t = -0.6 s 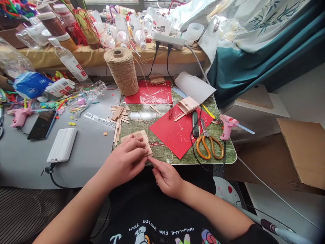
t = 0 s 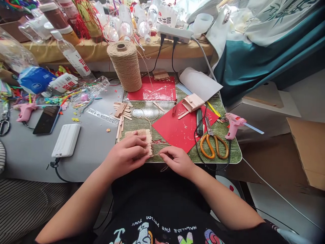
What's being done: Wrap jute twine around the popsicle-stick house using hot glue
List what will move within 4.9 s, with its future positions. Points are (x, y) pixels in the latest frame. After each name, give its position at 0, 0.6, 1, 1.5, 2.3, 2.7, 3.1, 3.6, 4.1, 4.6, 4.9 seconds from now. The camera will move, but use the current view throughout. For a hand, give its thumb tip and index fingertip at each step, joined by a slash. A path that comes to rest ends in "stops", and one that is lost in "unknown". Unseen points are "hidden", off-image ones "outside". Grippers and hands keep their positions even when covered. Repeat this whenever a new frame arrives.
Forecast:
pink hot glue gun: (234, 123) (234, 123) (234, 123) (234, 123) (234, 123) (235, 121) (238, 120) (242, 139) (163, 182) (161, 182) (161, 184)
loose strand of jute twine: (158, 155) (160, 153) (161, 162) (166, 147) (168, 154) stops
right hand: (161, 155)/(158, 157) (165, 153)/(164, 155) (174, 169)/(166, 168) (182, 140)/(177, 139) (227, 138)/(249, 133) (225, 126)/(226, 123) (228, 123)/(229, 119) (225, 145)/(221, 141) (167, 184)/(160, 180) (164, 185)/(159, 179) (164, 188)/(159, 182)

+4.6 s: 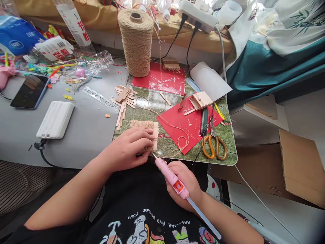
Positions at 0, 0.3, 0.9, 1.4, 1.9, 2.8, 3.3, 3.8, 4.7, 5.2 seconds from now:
twine-wrapped popsicle-stick house: (144, 134) (145, 135) (152, 136) (151, 137) (151, 136) (152, 135) (152, 135) (151, 134) (146, 135) (145, 135)
pink hot glue gun: (172, 179) (173, 181) (176, 184) (173, 176) (173, 175) (174, 176) (194, 146) (208, 125) (199, 127) (199, 127)
loose strand of jute twine: (179, 147) (179, 147) (179, 147) (179, 147) (179, 147) (179, 147) (179, 147) (179, 147) (179, 147) (157, 159)
left hand: (147, 150)/(154, 148) (150, 149)/(154, 149) (157, 144)/(148, 147) (156, 144)/(147, 146) (157, 143)/(148, 145) (157, 143)/(149, 144) (157, 143)/(150, 145) (157, 143)/(152, 145) (146, 153)/(153, 148) (147, 151)/(153, 148)

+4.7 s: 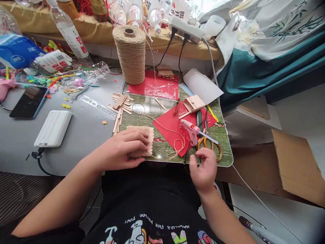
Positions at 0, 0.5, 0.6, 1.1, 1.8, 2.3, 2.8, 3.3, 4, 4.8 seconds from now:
loose strand of jute twine: (173, 153) (150, 163) (150, 163) (147, 161) (151, 157) (154, 153) (149, 143) (149, 143) (149, 142) (151, 134)
left hand: (141, 157)/(148, 152) (142, 155)/(147, 152) (143, 155)/(147, 152) (142, 155)/(147, 153) (147, 155)/(147, 153) (145, 153)/(146, 153) stops
right hand: (192, 154)/(195, 150) (155, 168)/(150, 165) (153, 169)/(148, 166) (151, 168)/(146, 162) (156, 164)/(151, 160) (158, 154)/(155, 153) (152, 147)/(150, 148) (150, 146)/(151, 147) (151, 144)/(151, 144) (152, 137)/(154, 136)

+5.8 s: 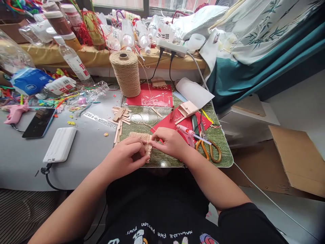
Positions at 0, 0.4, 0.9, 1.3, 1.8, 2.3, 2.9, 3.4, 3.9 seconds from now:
loose strand of jute twine: (150, 141) (150, 139) (150, 135) (150, 133) (150, 133) (150, 132) (155, 129) (161, 133) (161, 133)
left hand: (147, 156)/(141, 158) (147, 155)/(144, 157) (146, 155)/(146, 156) (144, 155)/(149, 156) (145, 160)/(150, 147) (148, 152)/(150, 142) (145, 151)/(152, 144) stops
right hand: (151, 142)/(154, 143) (151, 140)/(154, 141) (151, 136)/(152, 137) (149, 134)/(153, 134) (150, 134)/(153, 134) (151, 133)/(154, 134) (160, 131)/(156, 128) (190, 151)/(192, 151) (187, 138)/(190, 134)

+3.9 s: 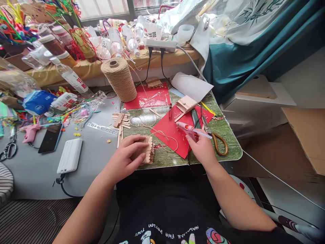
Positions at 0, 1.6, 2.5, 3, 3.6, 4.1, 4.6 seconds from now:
pink hot glue gun: (188, 129) (169, 159) (181, 153) (192, 125) (183, 126) stops
right hand: (187, 135)/(190, 130) (172, 166)/(166, 161) (181, 158)/(177, 151) (187, 132)/(189, 127) (183, 133)/(182, 127) (183, 149)/(184, 143) (151, 169)/(144, 159)

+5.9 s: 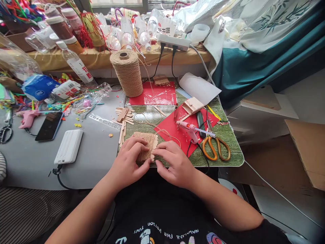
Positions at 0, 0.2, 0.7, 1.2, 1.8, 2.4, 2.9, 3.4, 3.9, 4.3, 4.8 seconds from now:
left hand: (148, 158)/(148, 152) (148, 158)/(148, 152) (148, 159)/(152, 157) (143, 160)/(153, 156) (143, 149)/(147, 148) (138, 142)/(142, 139) (118, 127)/(121, 137) (122, 125)/(124, 127) (115, 124)/(117, 132) (116, 126)/(118, 130) (133, 136)/(136, 126)
right hand: (159, 160)/(151, 154) (160, 148)/(152, 140) (161, 143)/(153, 135) (162, 144)/(153, 133) (161, 146)/(152, 133) (161, 147)/(153, 133) (164, 145)/(160, 131) (180, 139)/(174, 139) (178, 140)/(174, 146) (174, 140)/(171, 144) (166, 141)/(160, 130)

